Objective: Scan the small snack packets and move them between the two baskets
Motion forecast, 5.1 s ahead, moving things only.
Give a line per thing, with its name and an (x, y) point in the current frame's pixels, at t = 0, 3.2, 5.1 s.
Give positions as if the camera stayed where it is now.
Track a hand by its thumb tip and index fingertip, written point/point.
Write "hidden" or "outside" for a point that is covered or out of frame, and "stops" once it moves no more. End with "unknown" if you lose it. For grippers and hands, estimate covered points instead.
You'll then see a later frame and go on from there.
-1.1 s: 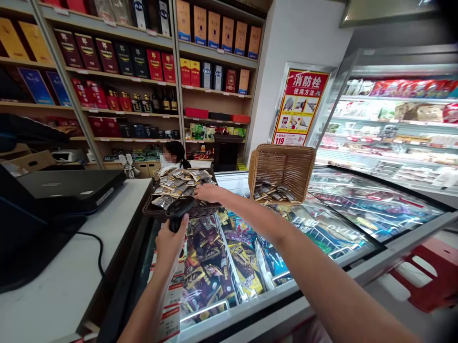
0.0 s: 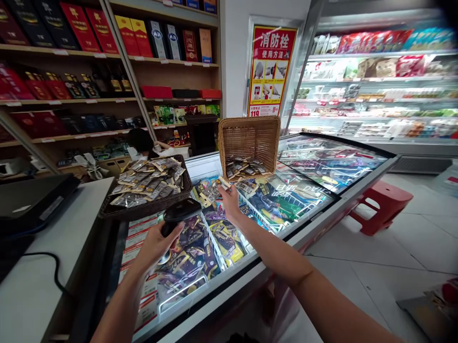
black handheld barcode scanner: (180, 213) (170, 209) hidden
small gold-edged snack packet: (223, 183) (213, 193) (250, 179)
left hand: (188, 224)/(175, 236) (180, 217)/(169, 230) unknown
right hand: (218, 186)/(224, 190) (215, 192)/(219, 191) (246, 175)/(248, 171)

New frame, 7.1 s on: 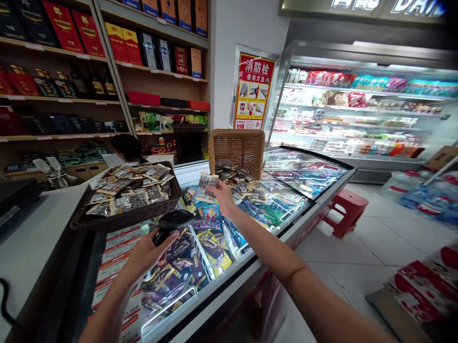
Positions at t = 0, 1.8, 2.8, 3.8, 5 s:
black handheld barcode scanner: (172, 221) (182, 224) (169, 227) (180, 221) (177, 220)
small gold-edged snack packet: (208, 183) (245, 180) hidden hidden hidden
small gold-edged snack packet: hidden hidden (125, 203) hidden (244, 187)
left hand: (182, 231)/(168, 245) (189, 235)/(169, 253) (178, 234)/(166, 244) (190, 235)/(172, 246) (186, 234)/(171, 244)
right hand: (204, 185)/(206, 183) (243, 179)/(243, 184) (131, 212)/(126, 203) unknown

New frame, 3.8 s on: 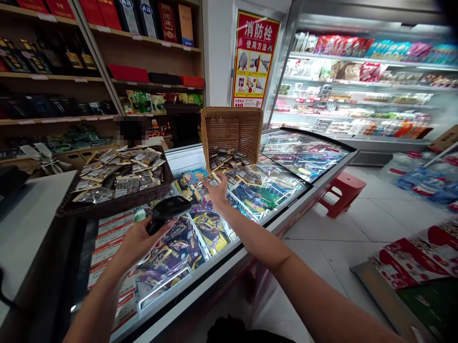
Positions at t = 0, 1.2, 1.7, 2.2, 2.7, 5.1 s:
black handheld barcode scanner: (168, 209) (166, 207) (159, 214) (158, 212) (161, 209) (145, 205)
small gold-edged snack packet: hidden hidden hidden (131, 163) (207, 182) hidden
left hand: (178, 223)/(162, 233) (175, 221)/(161, 231) (165, 221)/(155, 231) (167, 220)/(156, 230) (170, 220)/(155, 231) (153, 215)/(140, 229)

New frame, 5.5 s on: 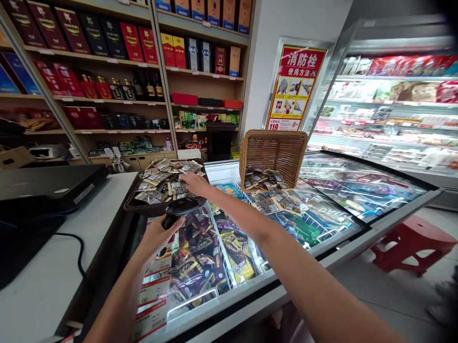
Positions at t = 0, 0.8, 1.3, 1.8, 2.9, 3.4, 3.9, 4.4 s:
black handheld barcode scanner: (181, 209) (190, 215) (200, 218) hidden (197, 214) (192, 220) (192, 221) (182, 210)
small gold-edged snack packet: hidden (209, 179) (231, 201) (229, 202) (261, 192) hidden hidden hidden
small gold-edged snack packet: hidden hidden hidden hidden hidden hidden (206, 178) (245, 194)
left hand: (188, 219)/(175, 230) (198, 226)/(182, 235) (209, 232)/(195, 238) unknown
right hand: (186, 186)/(179, 185) (210, 175)/(213, 177) (234, 197)/(238, 201) (233, 196)/(237, 201) (256, 192)/(261, 186) (189, 197)/(190, 189) (200, 186)/(205, 182) (240, 194)/(240, 198)

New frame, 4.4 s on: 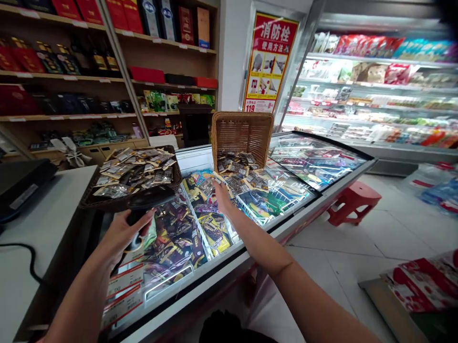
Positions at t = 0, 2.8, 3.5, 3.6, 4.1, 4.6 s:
black handheld barcode scanner: (145, 203) (162, 214) (166, 207) (168, 207) stops
small gold-edged snack packet: hidden (131, 178) (212, 179) (207, 184) (211, 181) (213, 179)
left hand: (161, 214)/(147, 224) (172, 221)/(157, 230) (174, 220)/(159, 229) (176, 222)/(161, 229) stops
right hand: (212, 180)/(212, 184) (125, 179)/(136, 174) (211, 176)/(212, 177) stops

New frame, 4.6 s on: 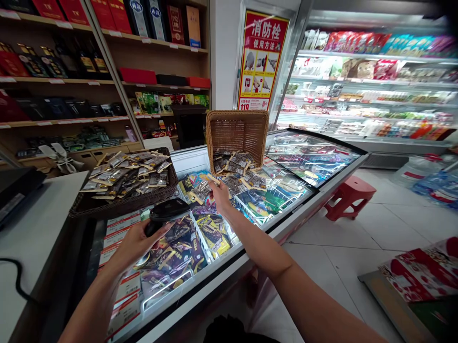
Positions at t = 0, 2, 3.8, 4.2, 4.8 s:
black handheld barcode scanner: (167, 212) (155, 219) (164, 214) (164, 214) (150, 216)
small gold-edged snack packet: hidden hidden (218, 177) (236, 171) hidden
left hand: (172, 226)/(158, 237) (165, 226)/(152, 237) (171, 229)/(156, 239) (171, 227)/(157, 236) (159, 222)/(149, 233)

